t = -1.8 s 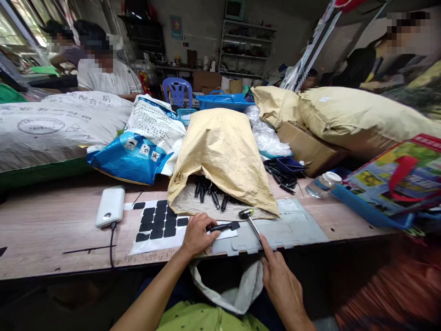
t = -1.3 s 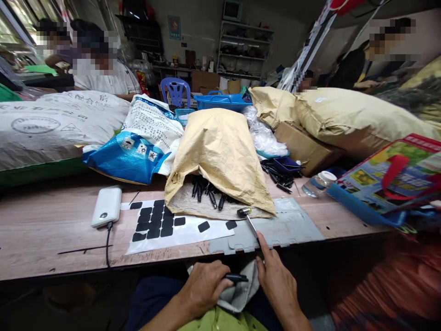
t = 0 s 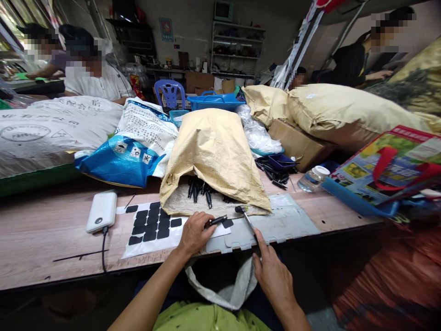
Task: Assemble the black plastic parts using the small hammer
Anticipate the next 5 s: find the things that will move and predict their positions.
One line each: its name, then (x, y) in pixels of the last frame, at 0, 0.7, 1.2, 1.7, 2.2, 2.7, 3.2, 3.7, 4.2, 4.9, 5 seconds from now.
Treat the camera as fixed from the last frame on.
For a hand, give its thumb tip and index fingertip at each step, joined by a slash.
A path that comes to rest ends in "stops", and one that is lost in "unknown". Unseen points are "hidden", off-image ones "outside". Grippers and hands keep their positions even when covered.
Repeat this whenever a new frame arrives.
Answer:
small hammer: (254, 232) (234, 247) (229, 252) (235, 245) (247, 235) (247, 236) (247, 236) (247, 236) (247, 236) (237, 245) (234, 247)
black plastic part: (209, 199) (209, 199) (209, 199) (209, 199) (209, 199) (209, 199) (209, 199) (208, 199) (210, 211) (211, 223) (210, 223)
left hand: (214, 224)/(215, 220) (211, 227)/(212, 223) (210, 227)/(211, 224) (210, 227)/(212, 223) (212, 226)/(212, 223) (214, 224)/(213, 226) (214, 282)/(215, 279) (215, 207)/(211, 210) (211, 214)/(208, 212) (211, 226)/(211, 223) (211, 226)/(211, 223)
right hand: (258, 254)/(256, 229) (238, 267)/(236, 244) (234, 264)/(230, 247) (240, 260)/(238, 243) (253, 256)/(250, 236) (252, 256)/(250, 235) (253, 256)/(250, 235) (253, 256)/(250, 235) (253, 257)/(251, 235) (240, 266)/(242, 244) (237, 269)/(238, 247)

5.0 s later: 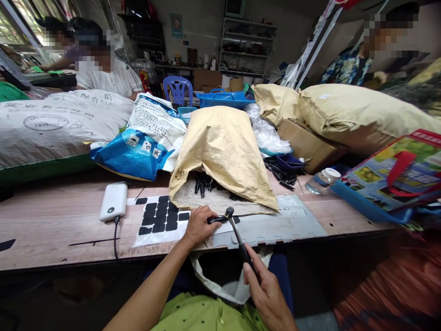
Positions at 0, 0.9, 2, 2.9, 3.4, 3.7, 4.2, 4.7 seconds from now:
small hammer: (241, 244) (246, 238) (253, 234) (253, 235) (253, 235) (252, 235) (254, 235) (242, 241)
black plastic part: hidden hidden hidden hidden (198, 184) (201, 191) (222, 217) (220, 216)
left hand: (219, 222)/(218, 219) (218, 222)/(218, 219) (223, 225)/(221, 222) (230, 274)/(232, 270) (199, 186)/(196, 185) (202, 194)/(200, 191) (222, 220)/(223, 216) (222, 221)/(224, 217)
right hand: (245, 264)/(245, 244) (252, 257)/(250, 239) (257, 255)/(256, 237) (258, 256)/(256, 237) (258, 256)/(256, 237) (257, 255)/(256, 237) (256, 257)/(258, 238) (249, 268)/(247, 244)

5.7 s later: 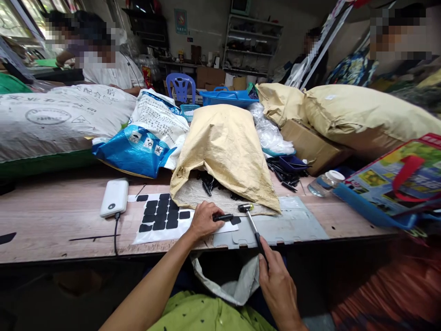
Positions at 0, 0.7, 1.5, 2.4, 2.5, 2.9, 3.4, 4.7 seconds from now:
small hammer: (256, 233) (256, 234) (256, 234) (256, 234) (256, 234) (256, 234) (241, 247) (262, 227)
black plastic part: (207, 189) (207, 189) (207, 189) (219, 209) (222, 218) stops
left hand: (222, 222)/(224, 216) (229, 224)/(227, 220) (232, 256)/(232, 259) (215, 212)/(217, 209) (219, 221)/(222, 218) (224, 222)/(222, 218) (224, 222)/(225, 219) (224, 219)/(224, 216)
right hand: (263, 255)/(262, 236) (262, 255)/(261, 237) (263, 256)/(261, 237) (263, 255)/(261, 237) (263, 256)/(260, 237) (259, 254)/(262, 238) (249, 273)/(248, 250) (253, 234)/(251, 222)

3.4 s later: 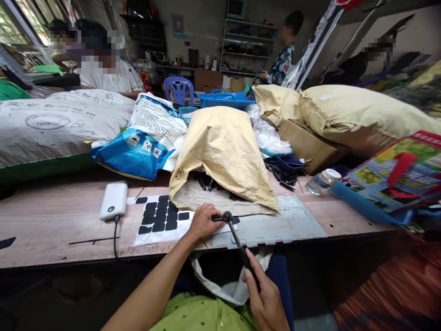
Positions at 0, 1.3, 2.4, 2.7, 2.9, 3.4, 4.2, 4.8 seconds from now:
small hammer: (240, 247) (261, 226) (263, 231) stops
black plastic part: (220, 218) (221, 216) (225, 218) (226, 220) (225, 220) (225, 220) (236, 247) hidden
left hand: (223, 223)/(223, 219) (222, 219)/(223, 216) (224, 221)/(225, 218) (224, 221)/(225, 220) (222, 220)/(224, 220) (223, 221)/(225, 218) (233, 251)/(236, 248) (231, 274)/(231, 269)
right hand: (248, 272)/(247, 249) (251, 234)/(249, 222) (229, 223)/(227, 216) (228, 222)/(227, 222) (227, 222)/(227, 223) (229, 224)/(228, 217) (240, 225)/(237, 219) (239, 227)/(235, 222)

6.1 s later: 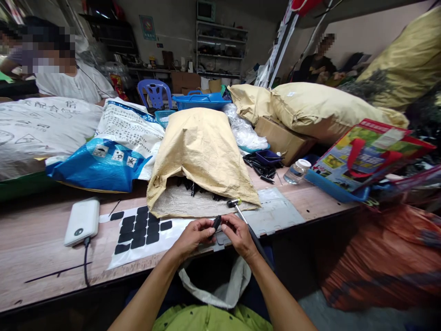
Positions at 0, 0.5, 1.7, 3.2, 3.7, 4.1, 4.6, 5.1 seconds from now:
small hammer: (250, 229) (250, 229) (250, 229) (250, 229) (250, 229) (250, 229) (248, 227) (240, 245)
black plastic part: (216, 224) (218, 228) (217, 229) (212, 235) (215, 234) (215, 233) (206, 222) (206, 223)
left hand: (218, 230)/(219, 227) (220, 235)/(221, 229) (213, 233)/(218, 229) (215, 238)/(215, 233) (212, 234)/(216, 233) (211, 231)/(215, 235) (209, 225)/(209, 221) (208, 227)/(207, 222)
right hand: (223, 225)/(219, 221) (222, 230)/(220, 225) (220, 232)/(219, 225) (218, 238)/(217, 232) (218, 238)/(216, 230) (217, 237)/(217, 230) (239, 222)/(241, 214) (233, 239)/(229, 225)

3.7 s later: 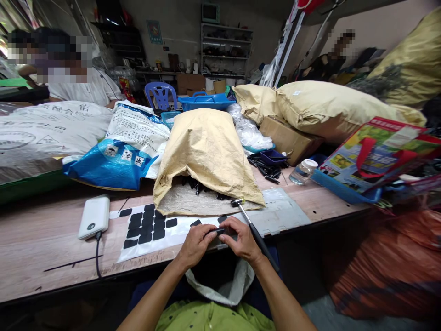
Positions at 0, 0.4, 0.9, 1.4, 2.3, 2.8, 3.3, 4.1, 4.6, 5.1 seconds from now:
small hammer: (254, 229) (254, 229) (252, 227) (242, 244) (242, 240) (255, 227) stops
black plastic part: (218, 232) (219, 231) (210, 221) (210, 222) (211, 222) (210, 222) (228, 274) hidden hidden hidden
black plastic part: hidden hidden hidden hidden hidden hidden hidden hidden (202, 199) (212, 221)
left hand: (216, 232)/(220, 231) (215, 230)/(218, 234) (212, 224)/(213, 220) (211, 225)/(211, 221) (211, 225)/(212, 221) (211, 224)/(213, 221) (229, 280)/(229, 276) (212, 206)/(211, 209) (203, 202)/(200, 205) (212, 224)/(210, 221)
right hand: (222, 236)/(220, 228) (221, 235)/(220, 229) (243, 221)/(244, 213) (236, 237)/(232, 223) (236, 231)/(230, 214) (248, 220)/(242, 209) stops

